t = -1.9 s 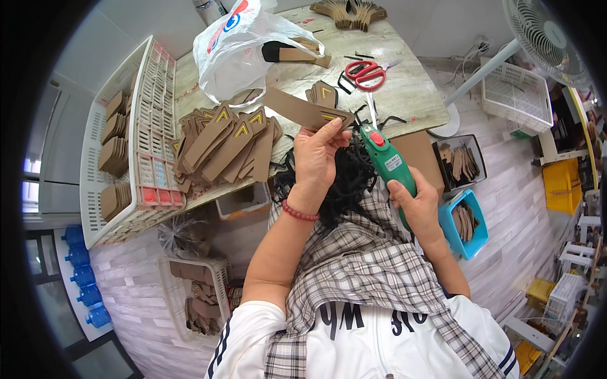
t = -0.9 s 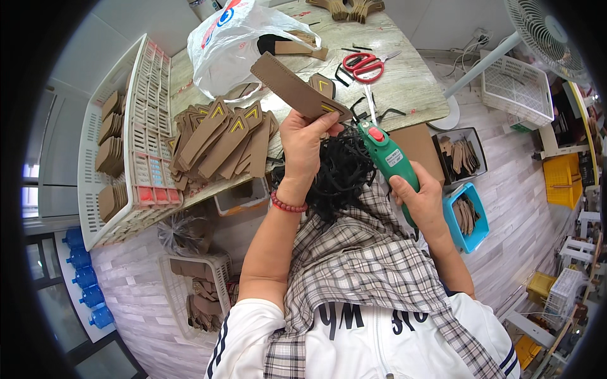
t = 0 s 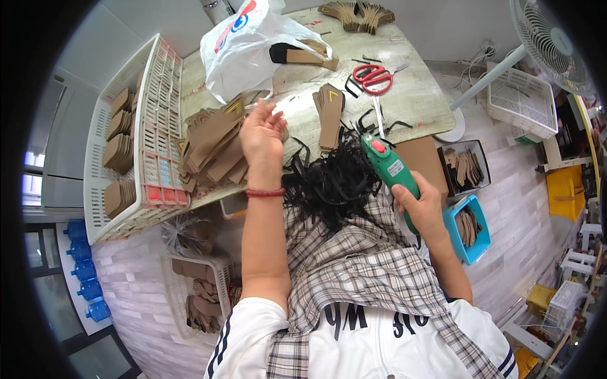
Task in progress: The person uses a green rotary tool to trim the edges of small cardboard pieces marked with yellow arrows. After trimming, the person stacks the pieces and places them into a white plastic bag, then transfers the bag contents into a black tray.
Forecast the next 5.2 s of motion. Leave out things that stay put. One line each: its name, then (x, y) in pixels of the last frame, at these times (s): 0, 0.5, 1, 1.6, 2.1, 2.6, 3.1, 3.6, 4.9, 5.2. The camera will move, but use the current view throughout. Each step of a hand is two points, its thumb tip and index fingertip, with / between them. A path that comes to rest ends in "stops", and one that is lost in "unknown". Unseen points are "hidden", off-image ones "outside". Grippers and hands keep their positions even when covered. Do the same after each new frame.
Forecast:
green rotary cutter: (394, 171) (394, 169) (380, 161) (385, 156) (389, 152) (386, 157) (388, 157) (388, 156) (379, 148) (382, 148)
brown piece with yellow arrow: (330, 116) (333, 102) (322, 119) (329, 118) (335, 138) (317, 123) (321, 126) (322, 137) (209, 141) (209, 141)
brown piece with yellow arrow: hidden hidden hidden hidden hidden hidden hidden (317, 103) (321, 109) (334, 116)
left hand: (262, 102)/(263, 103) (334, 105)/(322, 98) (310, 101)/(305, 100) (319, 104)/(312, 104) (329, 118)/(325, 115) (311, 110)/(311, 105) (319, 114)/(322, 109) (323, 125)/(325, 121) (306, 92)/(307, 93) (318, 97)/(319, 98)
right hand: (393, 188)/(395, 178) (394, 185)/(395, 180) (380, 177)/(383, 171) (385, 175)/(386, 165) (387, 174)/(388, 160) (385, 179)/(389, 164) (388, 177)/(389, 164) (386, 178)/(390, 163) (379, 164)/(382, 158) (381, 166)/(383, 158)

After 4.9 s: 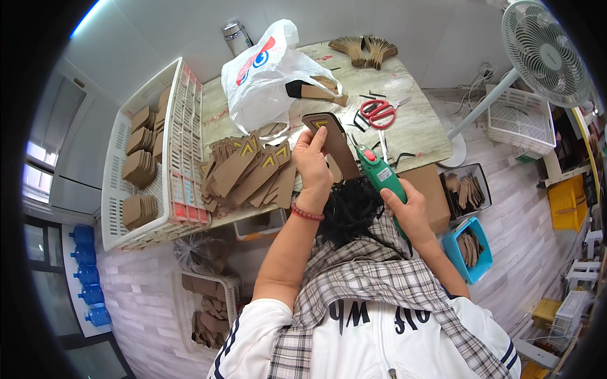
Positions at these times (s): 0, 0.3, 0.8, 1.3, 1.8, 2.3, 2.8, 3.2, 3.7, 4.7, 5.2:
green rotary cutter: (383, 177) (385, 177) (389, 176) (389, 179) (390, 182) (391, 182) (393, 180) (391, 180) (396, 187) (392, 194) (391, 193)
brown piece with yellow arrow: (334, 143) (345, 149) (354, 161) (341, 156) (342, 152) (346, 156) (345, 164) (331, 151) (329, 160) (317, 136) (328, 141)
left hand: (321, 128)/(322, 129) (332, 133)/(333, 133) (345, 143)/(346, 144) (335, 141)/(341, 139) (334, 140)/(342, 140) (341, 146)/(348, 147) (345, 154)/(347, 159) (332, 145)/(329, 145) (336, 161)/(337, 161) (338, 156)/(339, 154) (346, 166)/(346, 164)
right hand: (383, 192)/(386, 186) (385, 193)/(386, 186) (388, 191)/(389, 183) (388, 195)/(390, 187) (389, 198)/(391, 190) (390, 198)/(392, 189) (393, 197)/(393, 188) (391, 197)/(393, 187) (396, 200)/(397, 195) (393, 210)/(396, 200) (393, 209)/(396, 199)

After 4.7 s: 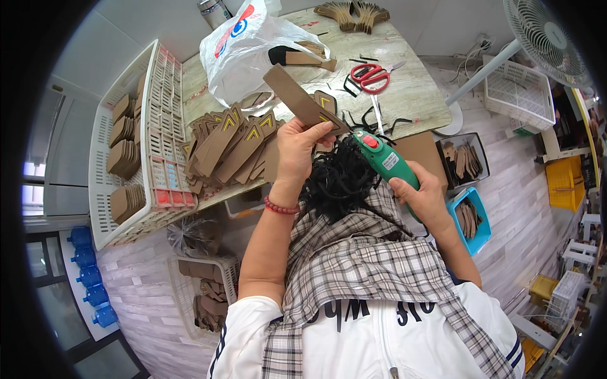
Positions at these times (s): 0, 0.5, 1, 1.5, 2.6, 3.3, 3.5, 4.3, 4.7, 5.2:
green rotary cutter: (389, 163) (388, 162) (374, 152) (392, 155) (386, 144) (387, 148) (386, 149) (383, 148) (389, 149) (381, 147)
brown piece with yellow arrow: (303, 101) (315, 107) (256, 114) (207, 133) (207, 133) (207, 133) (207, 133) (207, 133) hidden hidden
brown piece with yellow arrow: (325, 104) (325, 104) (325, 104) (327, 107) (348, 123) (332, 127) (334, 126) (290, 128) (219, 141) (219, 141)
brown piece with yellow arrow: hidden hidden hidden hidden hidden (313, 100) (313, 100) (313, 100) (323, 118) (327, 112)
left hand: (328, 123)/(329, 121) (337, 134)/(337, 131) (284, 119)/(284, 118) (327, 101)/(312, 97) (330, 104)/(330, 104) (329, 106)/(334, 106) (330, 109)/(335, 111) (295, 116)/(295, 116) (316, 103)/(302, 97) (312, 97)/(312, 95)
right hand: (391, 181)/(394, 170) (390, 180)/(393, 168) (377, 168)/(377, 160) (393, 167)/(395, 166) (386, 159)/(386, 154) (388, 165)/(388, 158) (387, 165)/(387, 159) (385, 165)/(386, 156) (391, 165)/(392, 162) (382, 162)/(384, 157)

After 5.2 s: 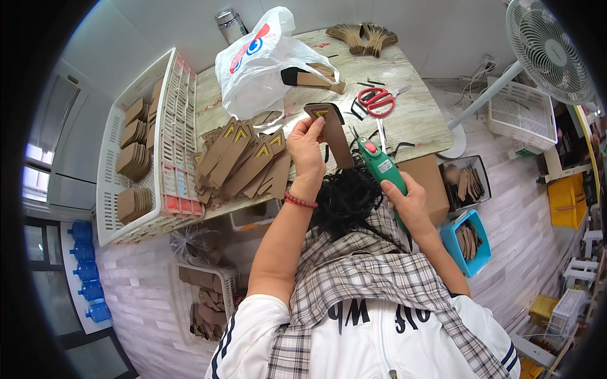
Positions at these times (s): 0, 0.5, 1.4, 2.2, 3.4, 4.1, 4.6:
green rotary cutter: (383, 169) (385, 167) (386, 169) (388, 163) (401, 168) (403, 171) (402, 174)
white plastic bag: (259, 64) (259, 64) (259, 64) (259, 64) (261, 56) (266, 42) (271, 36)
brown piece with yellow arrow: (334, 134) (350, 142) (339, 140) (328, 148) hidden hidden hidden
stack of brown pieces with black edges: (313, 79) (313, 79) (313, 79) (313, 79) (316, 85) (313, 71) (296, 83)
left hand: (320, 118)/(320, 117) (334, 125)/(334, 126) (332, 128)/(336, 125) (319, 136)/(320, 133) (312, 81)/(317, 77) (309, 79)/(310, 70) (296, 88)/(306, 84)
right hand: (383, 183)/(386, 179) (386, 182)/(387, 176) (387, 185)/(388, 178) (388, 179)/(388, 174) (401, 178)/(402, 179) (402, 182)/(403, 182) (401, 184)/(402, 184)

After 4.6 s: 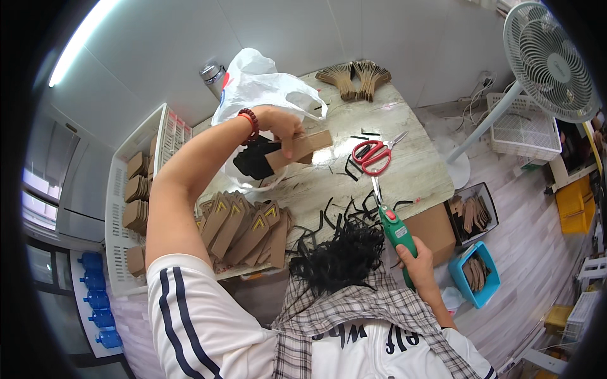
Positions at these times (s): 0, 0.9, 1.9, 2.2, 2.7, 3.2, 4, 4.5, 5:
green rotary cutter: (399, 235) (403, 244) (389, 234) (377, 238) (380, 245) (383, 246) (378, 249) (380, 249) (385, 244)
white plastic bag: (256, 95) (259, 127) stops
stack of brown pieces with black edges: (283, 154) (333, 208) stops
brown piece with yellow arrow: hidden (318, 191) (324, 191) (318, 212) (332, 224) (340, 234) (317, 230) (325, 236) (283, 220)
left hand: (287, 153)/(298, 144) (316, 185)/(292, 180) (301, 172)/(299, 168) (297, 185)/(299, 180) (313, 196)/(312, 194) (325, 203)/(322, 204) (315, 205)/(315, 196) (323, 214)/(326, 206) (279, 203)/(284, 199)
right hand: (398, 247)/(399, 245) (404, 258)/(404, 253) (388, 252)/(391, 243) (377, 257)/(381, 244) (378, 264)/(382, 249) (381, 264)/(383, 252) (377, 269)/(380, 252) (379, 269)/(381, 250) (383, 264)/(386, 250)

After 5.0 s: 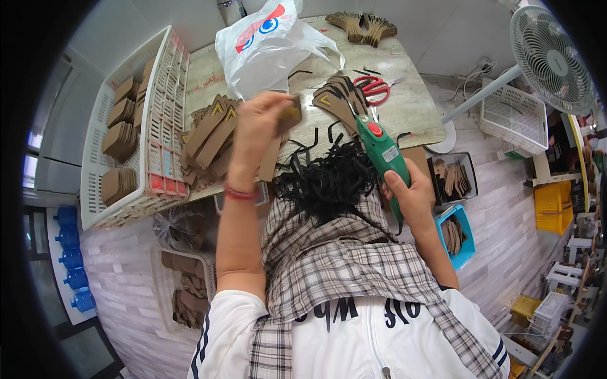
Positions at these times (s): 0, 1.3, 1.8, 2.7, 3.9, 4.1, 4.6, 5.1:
green rotary cutter: (387, 155) (373, 154) (375, 156) (380, 155) (385, 153) (394, 154) (392, 158) (376, 150)
brown piece with yellow arrow: (287, 116) (221, 122) (221, 122) (221, 122) (221, 122) hidden hidden hidden
brown piece with yellow arrow: (336, 109) (318, 116) (333, 121) (329, 134) (327, 134) (251, 102) (229, 124) (229, 124)
brown piece with yellow arrow: hidden hidden hidden hidden (337, 102) (337, 102) (341, 106) (324, 101)
left hand: (284, 103)/(289, 100) (299, 92)/(294, 86) (315, 98)/(313, 99) (327, 108)/(327, 108) (328, 115)/(329, 114) (262, 85)/(259, 81) (329, 103)/(312, 93) (306, 90)/(306, 88)
right hand: (385, 173)/(386, 164) (372, 172)/(375, 163) (374, 174)/(376, 167) (379, 172)/(380, 161) (386, 172)/(385, 161) (393, 170)/(392, 164) (394, 170)/(391, 167) (376, 167)/(379, 159)

